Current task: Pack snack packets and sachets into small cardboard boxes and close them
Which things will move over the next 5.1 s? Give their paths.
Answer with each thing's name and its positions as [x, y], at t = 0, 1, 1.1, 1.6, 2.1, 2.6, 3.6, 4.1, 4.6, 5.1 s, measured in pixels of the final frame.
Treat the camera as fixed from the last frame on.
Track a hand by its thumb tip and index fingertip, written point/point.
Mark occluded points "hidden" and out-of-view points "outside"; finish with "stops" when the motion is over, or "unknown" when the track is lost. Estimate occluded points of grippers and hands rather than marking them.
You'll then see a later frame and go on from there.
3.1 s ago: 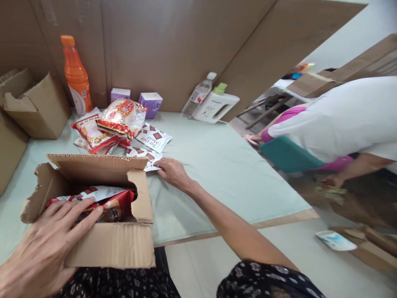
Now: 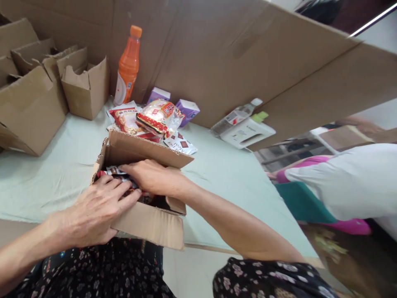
small taped cardboard box: [143, 186] [143, 188] [143, 187] [143, 186] [144, 189] [148, 182] [151, 173] [146, 178] [143, 181] [145, 187]
white sachet: [121, 174] [122, 176] [124, 176] [131, 175] [135, 176] [135, 176] hidden hidden hidden hidden
left hand: [113, 222]/[136, 196] [110, 217]/[138, 196] [111, 214]/[138, 194] [111, 216]/[140, 203] [102, 208]/[127, 198] [96, 200]/[113, 193] [110, 173]/[116, 156] [108, 174]/[115, 159] [113, 182]/[114, 164] [114, 211]/[115, 176]
right hand: [129, 182]/[121, 175] [135, 177]/[124, 171] [141, 176]/[129, 171] [161, 180]/[150, 179] [176, 180]/[168, 181] [166, 184]/[161, 184] [181, 172]/[185, 153] [168, 193]/[158, 179] [164, 211]/[160, 177] [187, 212]/[165, 180]

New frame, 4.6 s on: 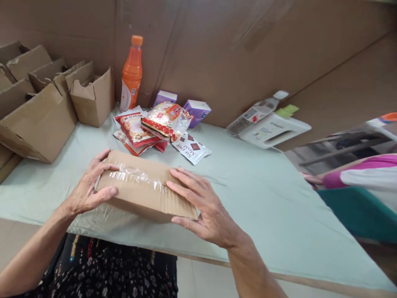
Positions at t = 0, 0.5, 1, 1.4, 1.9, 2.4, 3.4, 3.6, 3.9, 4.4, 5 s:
small taped cardboard box: [146, 187] [148, 193] [147, 191] [146, 191] [141, 199] [126, 200] [58, 155] [62, 150] [61, 148] [65, 135] [63, 128]
left hand: [116, 188]/[118, 170] [117, 217]/[118, 182] [116, 209]/[121, 177] [117, 210]/[120, 175] [110, 225]/[110, 186] [93, 229]/[93, 192] [51, 168]/[28, 161] [56, 161]/[32, 155] [56, 159]/[32, 152] [66, 146]/[40, 138] [71, 143]/[41, 131]
right hand: [170, 221]/[165, 183] [194, 223]/[170, 186] [186, 203]/[176, 189] [186, 202]/[175, 188] [184, 210]/[168, 194] [169, 209]/[153, 195] [119, 166]/[115, 166] [115, 171]/[111, 172] [113, 174]/[109, 174] stops

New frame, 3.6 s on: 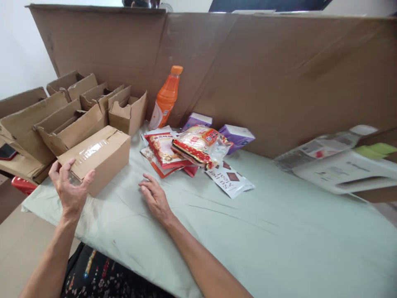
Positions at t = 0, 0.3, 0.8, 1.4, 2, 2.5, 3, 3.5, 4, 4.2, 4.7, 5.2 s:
small taped cardboard box: [98, 159] [97, 157] [102, 146] [102, 139] [101, 142] [105, 150] [114, 163] [121, 171] [132, 179] [137, 182] [137, 188] [140, 189]
left hand: [92, 169]/[74, 160] [92, 167]/[74, 158] [102, 155]/[82, 146] [106, 153]/[84, 140] [105, 158]/[84, 144] [106, 167]/[88, 153] [104, 183]/[92, 165] [103, 191]/[96, 171] [111, 203]/[106, 180] [112, 207]/[110, 182] [116, 214]/[116, 185] [72, 143]/[61, 126]
right hand: [142, 187]/[137, 186] [138, 190]/[134, 188] [136, 190]/[132, 189] [137, 189]/[132, 186] [137, 190]/[132, 189] [140, 186]/[136, 185] [144, 187]/[145, 171] [163, 176]/[155, 174] [170, 181]/[170, 170] [175, 187]/[177, 170] [148, 207]/[141, 187] [139, 207]/[137, 190]

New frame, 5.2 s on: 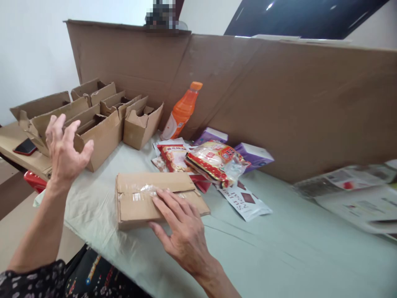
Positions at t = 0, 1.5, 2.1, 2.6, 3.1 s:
small taped cardboard box: [155, 199] [204, 202] outside outside outside
right hand: [153, 217]/[152, 199] [180, 216]/[178, 195] outside/[369, 291] outside outside

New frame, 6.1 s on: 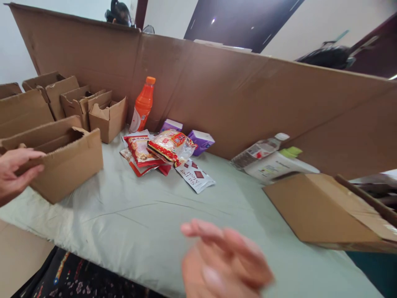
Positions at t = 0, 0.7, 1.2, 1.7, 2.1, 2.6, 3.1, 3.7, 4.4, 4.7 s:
small brown cardboard box: [62, 161] [118, 179] [118, 179] [119, 186] [120, 195] [113, 185] [121, 182] [122, 182] [126, 180] [127, 183]
clear snack bag with red and gold trim: [171, 147] [171, 147] [181, 146] [207, 94] [121, 169] [110, 185] [114, 184] [117, 183] [124, 183] [124, 183]
left hand: [43, 164]/[50, 155] [78, 201]/[99, 206] [81, 199]/[99, 202] [88, 199]/[100, 201] [87, 197]/[103, 195] [87, 199]/[96, 199] [91, 198]/[101, 199] [93, 198]/[103, 199] [95, 196]/[102, 196] [99, 192]/[104, 191]
right hand: outside/[183, 249] [183, 174]/[186, 156] [200, 151]/[193, 152] [213, 112]/[202, 133] [155, 155]/[168, 177] [130, 176]/[130, 182] [122, 175]/[122, 182] [115, 173]/[120, 178] [137, 156]/[130, 149] [138, 166]/[136, 173]

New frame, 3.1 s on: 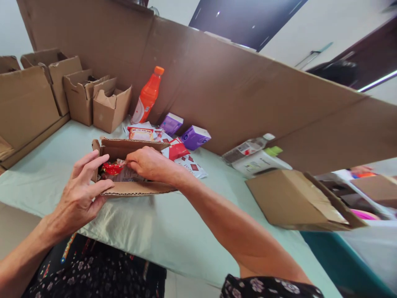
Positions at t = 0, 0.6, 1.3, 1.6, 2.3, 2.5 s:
clear snack bag with red and gold trim: [123, 171] [125, 171] [135, 171] [135, 171] hidden hidden
left hand: [102, 184]/[112, 185] [104, 184]/[115, 185] [106, 183]/[114, 182] [111, 178]/[117, 177] [111, 169]/[123, 158] [111, 162]/[122, 157]
right hand: [130, 164]/[128, 170] [122, 161]/[126, 166] [145, 146]/[139, 138] [147, 155]/[143, 162] [162, 166]/[153, 154] [158, 191]/[153, 154]

